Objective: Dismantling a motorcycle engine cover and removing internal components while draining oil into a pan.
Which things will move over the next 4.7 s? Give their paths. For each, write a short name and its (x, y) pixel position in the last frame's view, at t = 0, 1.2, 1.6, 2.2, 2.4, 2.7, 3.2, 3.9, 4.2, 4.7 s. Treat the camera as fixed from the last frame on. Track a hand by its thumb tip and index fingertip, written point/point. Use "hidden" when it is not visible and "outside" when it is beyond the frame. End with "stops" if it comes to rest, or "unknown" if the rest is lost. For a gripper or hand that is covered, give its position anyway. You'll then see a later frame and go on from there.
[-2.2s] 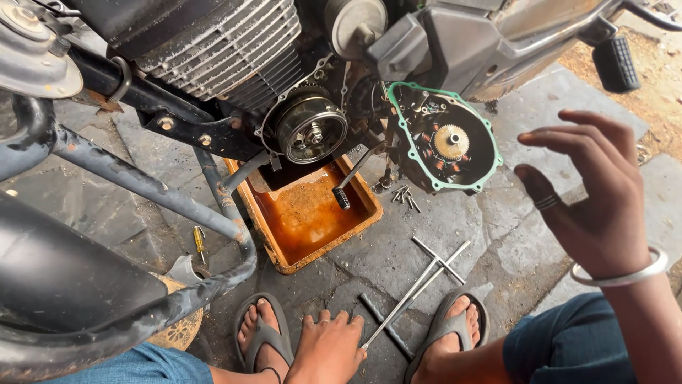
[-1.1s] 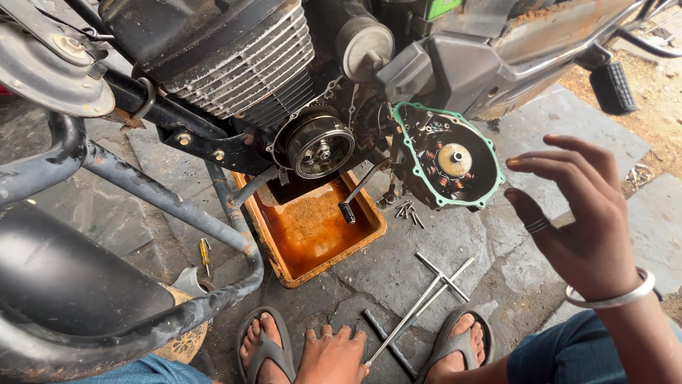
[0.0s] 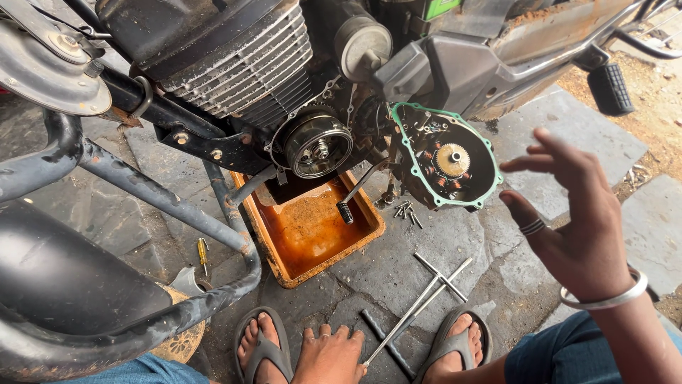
left hand: (364, 374)/(351, 345) (373, 353)/(374, 309) (376, 351)/(376, 301) (363, 368)/(354, 334) (364, 370)/(354, 338) (364, 367)/(355, 335) (367, 361)/(366, 315) (383, 327)/(367, 315) (385, 338)/(375, 319) (386, 324)/(385, 291)
right hand: (499, 197)/(530, 141) (510, 198)/(554, 131) (510, 198)/(539, 140) (510, 201)/(518, 164) (515, 193)/(536, 146) (537, 182)/(614, 114) (525, 187)/(531, 182) (527, 188)/(531, 183) (522, 198)/(557, 159) (533, 190)/(641, 130)

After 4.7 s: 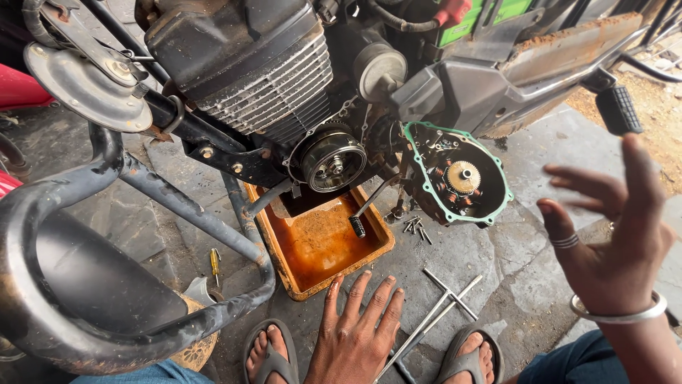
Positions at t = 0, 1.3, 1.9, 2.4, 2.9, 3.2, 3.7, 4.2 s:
left hand: (396, 330)/(396, 298) (395, 324)/(392, 298) (392, 317)/(390, 281) (390, 322)/(382, 295) (390, 323)/(391, 281) (391, 324)/(389, 277) (386, 317)/(370, 305) (390, 322)/(379, 298)
right hand: (538, 202)/(636, 148) (564, 209)/(649, 149) (534, 202)/(555, 219) (552, 204)/(618, 162) (550, 197)/(585, 239) (538, 203)/(581, 239) (545, 204)/(576, 231) (561, 201)/(638, 153)

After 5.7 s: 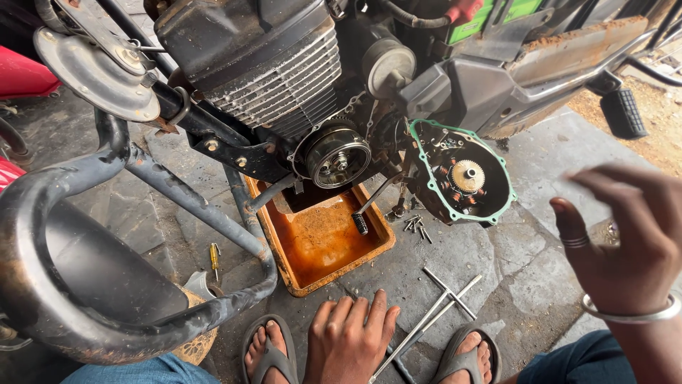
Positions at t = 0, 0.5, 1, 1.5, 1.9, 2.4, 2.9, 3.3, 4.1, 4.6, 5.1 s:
left hand: (391, 316)/(378, 299) (389, 311)/(372, 300) (392, 310)/(388, 277) (387, 289)/(373, 256) (365, 280)/(352, 252) (379, 279)/(377, 251) (375, 281)/(371, 253) (384, 276)/(378, 248) (385, 275)/(371, 244) (370, 273)/(355, 250) (329, 178)/(308, 187)
right hand: (549, 193)/(569, 188) (553, 195)/(573, 184) (557, 186)/(586, 168) (531, 198)/(560, 168) (512, 200)/(529, 192) (526, 196)/(539, 167) (514, 192)/(536, 151) (519, 192)/(561, 149) (533, 187)/(554, 152) (472, 196)/(476, 178) (375, 166)/(381, 145)

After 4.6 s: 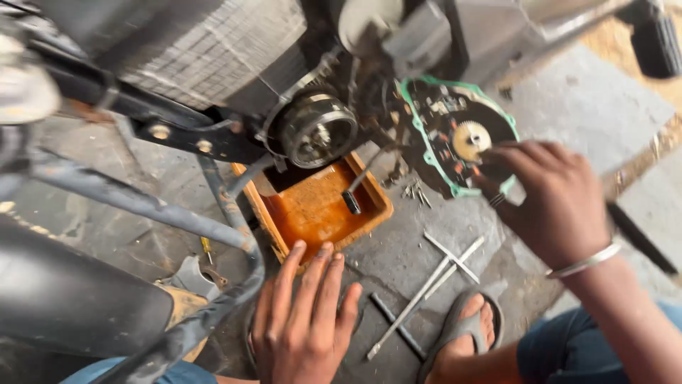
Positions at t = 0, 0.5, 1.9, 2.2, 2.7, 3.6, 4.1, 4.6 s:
round metal flywheel rotor: (318, 131) (321, 131) (325, 138) (326, 138) (326, 132) (313, 137) (301, 134) (308, 131)
left hand: (355, 282)/(337, 255) (310, 161)/(287, 171) (308, 160)/(297, 164) (309, 163)/(298, 167) (308, 158)/(297, 160) (302, 156)/(288, 163) (297, 159)/(288, 176) (301, 148)/(284, 152)
right hand: (477, 184)/(483, 163) (365, 145)/(371, 120) (357, 136)/(360, 119) (359, 138)/(363, 118) (363, 136)/(365, 124) (361, 136)/(359, 139) (351, 132)/(354, 125) (360, 132)/(358, 135)

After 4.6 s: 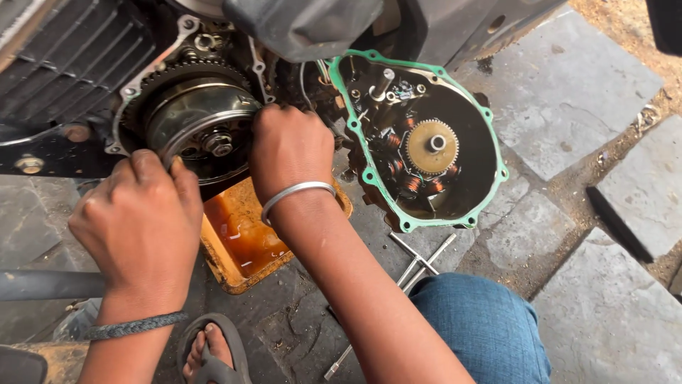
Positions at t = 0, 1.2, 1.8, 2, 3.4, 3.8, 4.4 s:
round metal flywheel rotor: (206, 130) (198, 130) (200, 132) (201, 137) (240, 135) stops
left hand: (177, 166)/(148, 176) (187, 166)/(178, 198) (202, 166)/(184, 193) (199, 172)/(175, 196) (300, 373)/(299, 349) unknown
right hand: (272, 130)/(272, 134) (263, 122)/(268, 116) (265, 124)/(271, 115) (267, 125)/(270, 111) (295, 311)/(285, 279) (312, 280)/(307, 244) (290, 273)/(282, 239)

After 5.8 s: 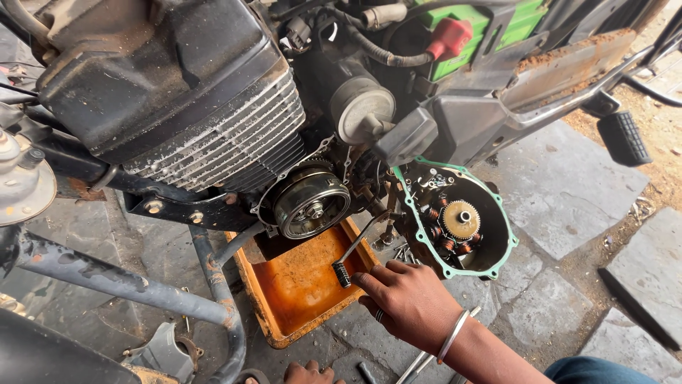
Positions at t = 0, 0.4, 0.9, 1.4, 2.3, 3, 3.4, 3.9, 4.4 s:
left hand: outside/(334, 383) outside/(336, 383) outside/(336, 383) outside/(334, 382) outside/(336, 382) outside/(338, 382) outside/(340, 382) outside/(352, 342) outside/(332, 375)

